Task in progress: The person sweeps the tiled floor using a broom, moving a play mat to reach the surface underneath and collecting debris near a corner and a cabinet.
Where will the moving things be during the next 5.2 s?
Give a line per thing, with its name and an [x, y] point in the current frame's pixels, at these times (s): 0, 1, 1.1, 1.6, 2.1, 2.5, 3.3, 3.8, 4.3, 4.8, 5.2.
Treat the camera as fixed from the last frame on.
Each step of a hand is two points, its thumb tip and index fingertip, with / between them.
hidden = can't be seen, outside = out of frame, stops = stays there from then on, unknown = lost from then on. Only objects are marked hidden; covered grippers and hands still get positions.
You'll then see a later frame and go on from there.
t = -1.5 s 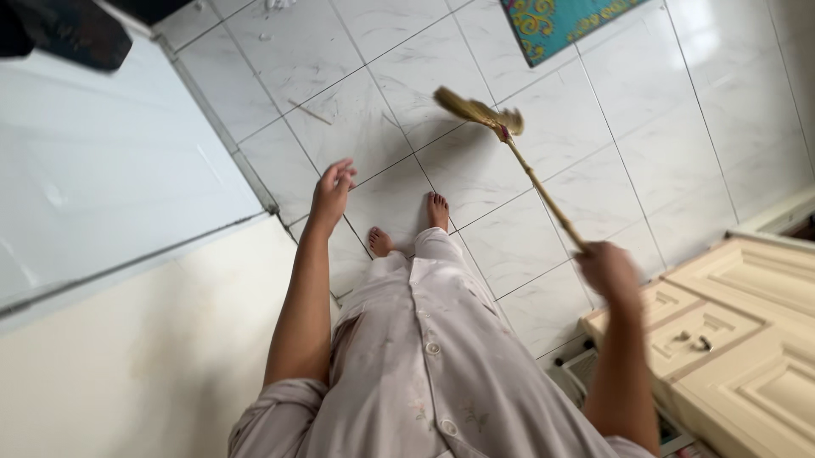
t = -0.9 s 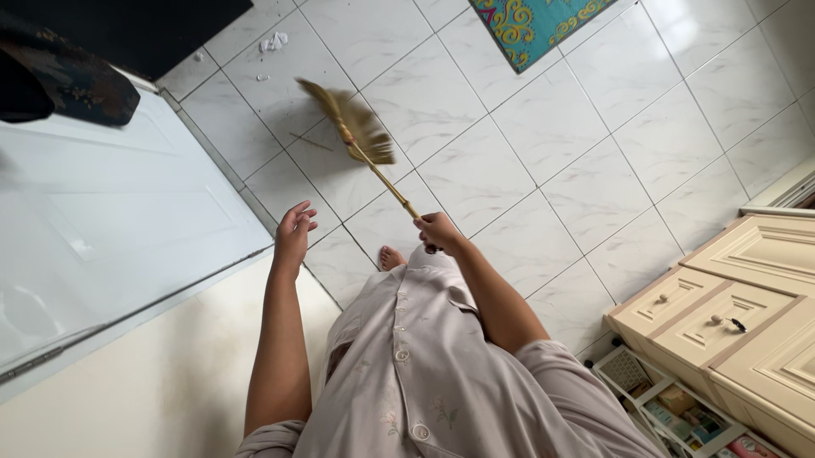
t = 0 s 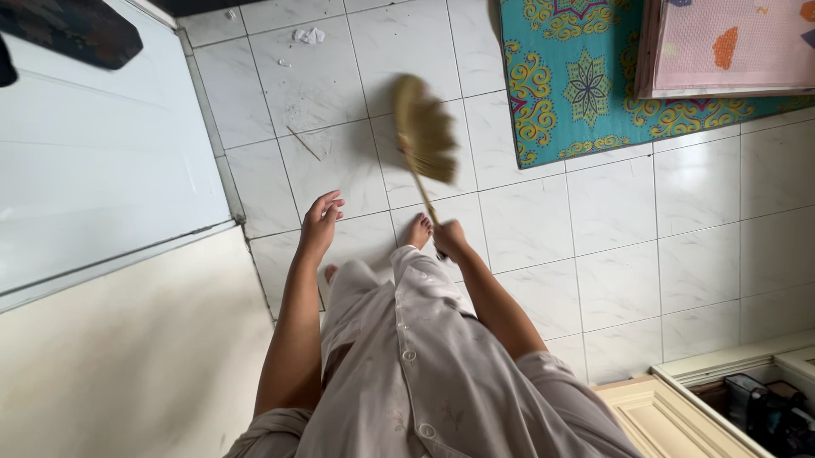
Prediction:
straw broom with bamboo handle: [416, 155] [438, 75] [404, 63] outside outside outside [345, 257] [263, 67] [249, 73] [338, 156] [302, 33]
left hand: [334, 206]/[337, 195] [367, 96]/[372, 88] [362, 80]/[366, 73] [315, 47]/[318, 42] [272, 74]/[268, 68] [303, 107]/[294, 100] [411, 234]/[396, 238] [374, 198]/[362, 198] [366, 145]/[353, 146] [411, 151]/[398, 155] [389, 149]/[377, 153]
right hand: [434, 227]/[438, 241] [455, 160]/[455, 169] [444, 141]/[445, 153] [528, 10]/[529, 8] outside outside [377, 211]/[379, 209] [317, 29]/[319, 25] [365, 5]/[380, 7] [375, 87]/[374, 74] outside

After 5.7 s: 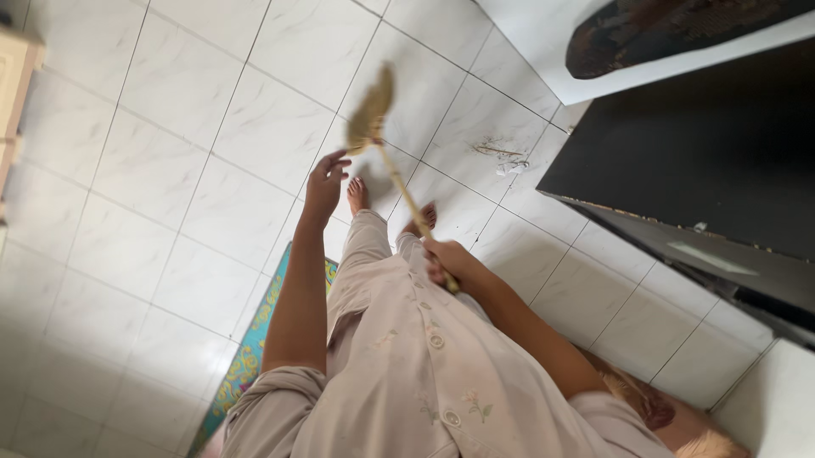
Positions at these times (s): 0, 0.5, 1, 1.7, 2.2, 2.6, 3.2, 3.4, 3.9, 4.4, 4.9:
straw broom with bamboo handle: [378, 141] [438, 180] [499, 191] [530, 149] [622, 169] [731, 139] [744, 137] [664, 168] [579, 210] [558, 214] [560, 213]
white panel door: [548, 32] [548, 32] [548, 32] [548, 32] [548, 32] outside outside [556, 33] [581, 109] [550, 83] [418, 30]
left hand: [337, 167]/[344, 153] [330, 211]/[336, 197] [316, 228]/[324, 216] [459, 175]/[473, 159] [798, 110]/outside outside outside [765, 57]/outside [687, 110]/[768, 86] [588, 141]/[626, 126] [471, 192]/[469, 145]
right hand: [423, 243]/[432, 260] [476, 241]/[483, 247] [493, 284]/[493, 285] [527, 214]/[531, 221] [667, 239]/[645, 233] [766, 189]/[734, 177] outside/[768, 155] [695, 232]/[676, 220] [564, 276]/[561, 271] [542, 291]/[540, 286] [551, 331]/[542, 316]

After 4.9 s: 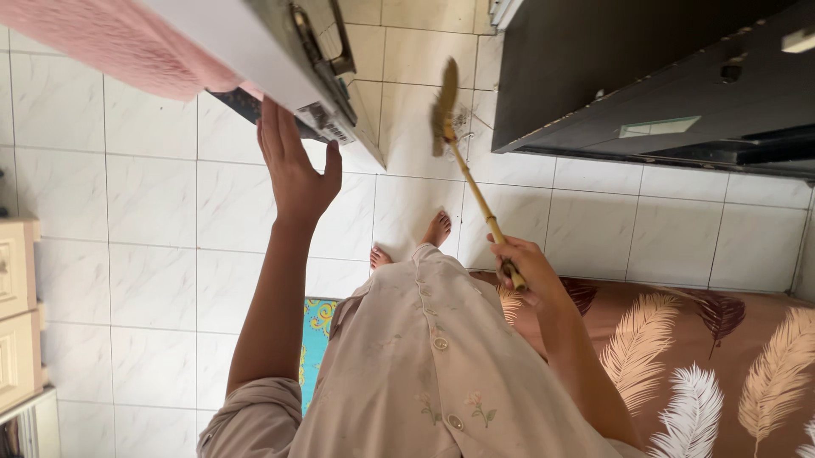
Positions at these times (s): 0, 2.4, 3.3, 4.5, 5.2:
straw broom with bamboo handle: [450, 137] [341, 197] [382, 182] [363, 53] [178, 132]
white panel door: [287, 57] hidden [266, 123] [111, 71] [59, 53]
right hand: [495, 247]/[488, 240] [374, 241]/[369, 246] [423, 270]/[423, 274] [371, 156]/[374, 161] [254, 161]/[256, 164]

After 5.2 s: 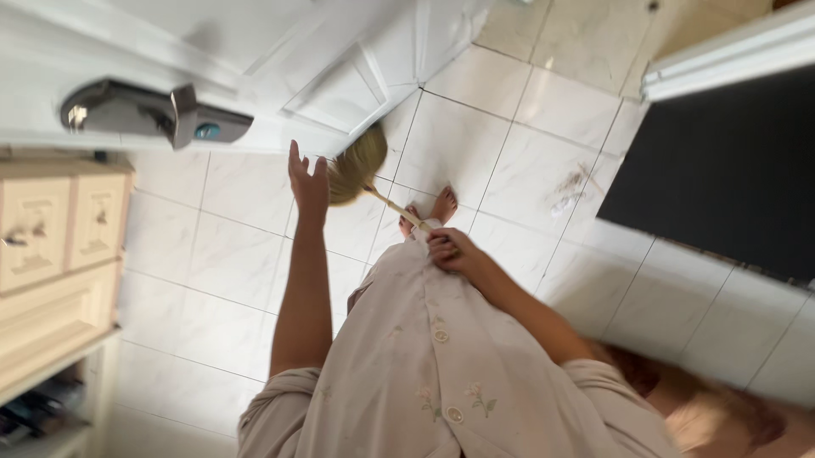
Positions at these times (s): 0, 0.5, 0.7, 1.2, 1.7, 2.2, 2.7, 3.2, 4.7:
straw broom with bamboo handle: [368, 186] [438, 136] [371, 150] [493, 101] [399, 139] [201, 286] [375, 199] [283, 225] [575, 295]
white panel door: [255, 64] [363, 48] stops
left hand: [322, 159]/[291, 139] [305, 184]/[285, 173] [311, 189]/[296, 178] [330, 198]/[318, 189] [330, 223]/[328, 213] [253, 297]/[255, 286] [248, 293]/[253, 281] [275, 283]/[279, 271] [555, 225]/[564, 229]
right hand: [434, 232]/[437, 238] [433, 242]/[438, 250] [414, 235]/[420, 244] [495, 163]/[497, 167] [403, 239]/[406, 251] [277, 309]/[278, 312] [408, 232]/[406, 234] [318, 308]/[320, 313] [492, 412]/[500, 409]

